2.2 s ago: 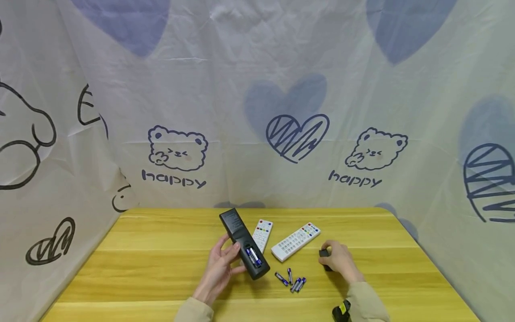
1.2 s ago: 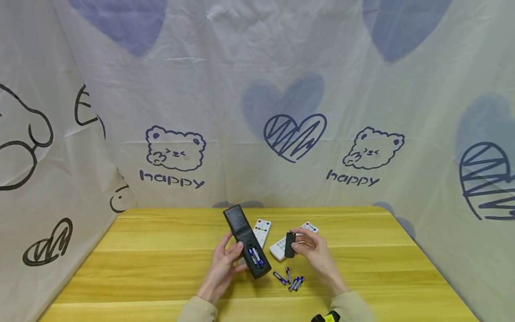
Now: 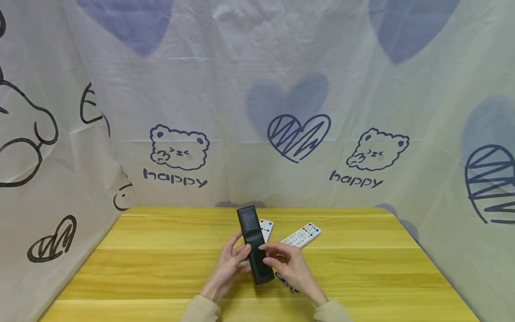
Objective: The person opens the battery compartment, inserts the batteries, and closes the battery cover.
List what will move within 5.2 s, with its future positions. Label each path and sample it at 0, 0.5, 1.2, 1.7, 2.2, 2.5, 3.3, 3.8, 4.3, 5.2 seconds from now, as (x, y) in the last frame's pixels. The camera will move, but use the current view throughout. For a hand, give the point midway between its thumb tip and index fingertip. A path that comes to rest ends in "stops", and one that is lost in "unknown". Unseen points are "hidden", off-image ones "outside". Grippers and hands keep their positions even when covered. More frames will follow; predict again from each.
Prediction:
black remote control: (255, 243) (255, 244) (255, 245) (255, 246) (257, 246) (257, 246) (249, 242) (229, 236) (216, 226) (201, 233)
left hand: (248, 232) (248, 233) (249, 233) (249, 233) (250, 234) (250, 234) (240, 226) (226, 222) (218, 225) (205, 232)
right hand: (260, 248) (259, 250) (257, 253) (256, 252) (257, 252) (258, 249) (262, 244) (270, 239) stops

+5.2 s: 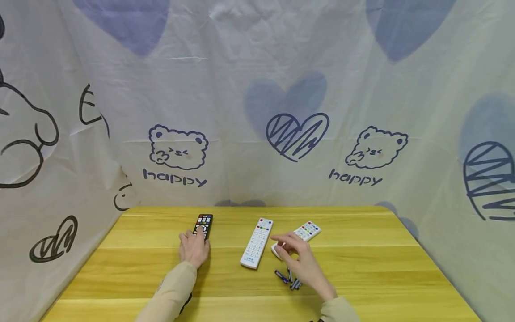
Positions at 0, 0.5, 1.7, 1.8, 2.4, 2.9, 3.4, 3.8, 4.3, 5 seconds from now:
white battery cover: hidden hidden hidden hidden hidden hidden (255, 257) (257, 259) (259, 263) (261, 266)
left hand: (205, 231) (206, 230) (258, 238) (257, 237) (253, 235) (247, 232) (247, 234) (249, 235) (253, 235) (253, 237)
right hand: (271, 239) (272, 239) (273, 238) (272, 238) (273, 238) (267, 243) (263, 249) (261, 250) (259, 252) (258, 257)

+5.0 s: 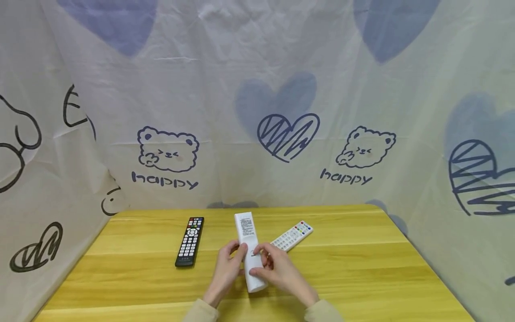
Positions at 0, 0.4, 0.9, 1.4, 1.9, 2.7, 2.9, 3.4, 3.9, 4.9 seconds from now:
white remote control: (250, 250) (250, 251) (248, 250) (244, 249) (240, 246) stops
white battery cover: (254, 267) (253, 268) (254, 266) (264, 262) (298, 257) (308, 259) (308, 257) (313, 261) stops
blue and silver battery: hidden hidden hidden hidden (284, 274) (284, 274) (284, 274) (283, 274) (283, 274) (278, 262)
left hand: (246, 238) (245, 239) (243, 238) (239, 236) (233, 234) stops
right hand: (251, 258) (250, 258) (252, 258) (261, 251) (291, 249) (304, 252) (302, 252) (282, 268) (283, 265) (273, 256)

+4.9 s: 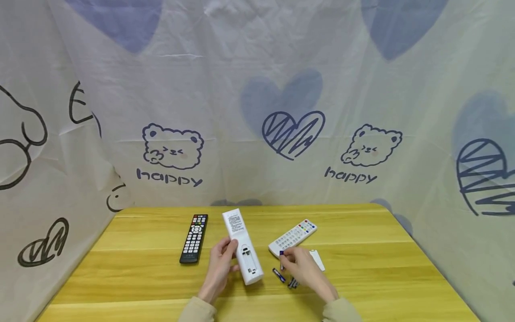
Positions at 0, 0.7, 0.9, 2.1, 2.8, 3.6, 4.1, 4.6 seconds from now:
blue and silver battery: (282, 260) (274, 254) (272, 253) (257, 264) hidden hidden hidden hidden
right hand: (277, 254) (269, 246) (267, 247) (252, 254) (252, 255) stops

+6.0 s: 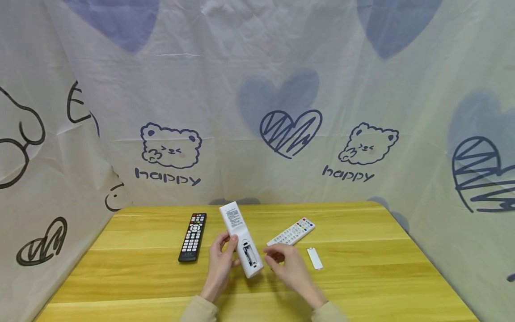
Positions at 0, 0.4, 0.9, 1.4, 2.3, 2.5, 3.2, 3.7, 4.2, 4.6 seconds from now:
blue and silver battery: hidden (276, 272) (275, 270) (275, 270) (267, 253) (265, 251) (257, 258) stops
right hand: (262, 250) (272, 260) (272, 265) (273, 267) (263, 246) (261, 245) (255, 252) (254, 254) stops

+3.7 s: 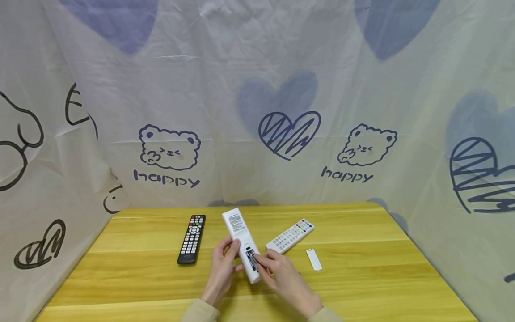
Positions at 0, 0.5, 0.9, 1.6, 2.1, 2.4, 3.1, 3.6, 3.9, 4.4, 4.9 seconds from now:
right hand: (253, 256) (253, 257) (254, 258) (258, 257) (259, 257) (259, 257) (259, 256) (258, 257) (258, 257) (260, 256) (297, 245)

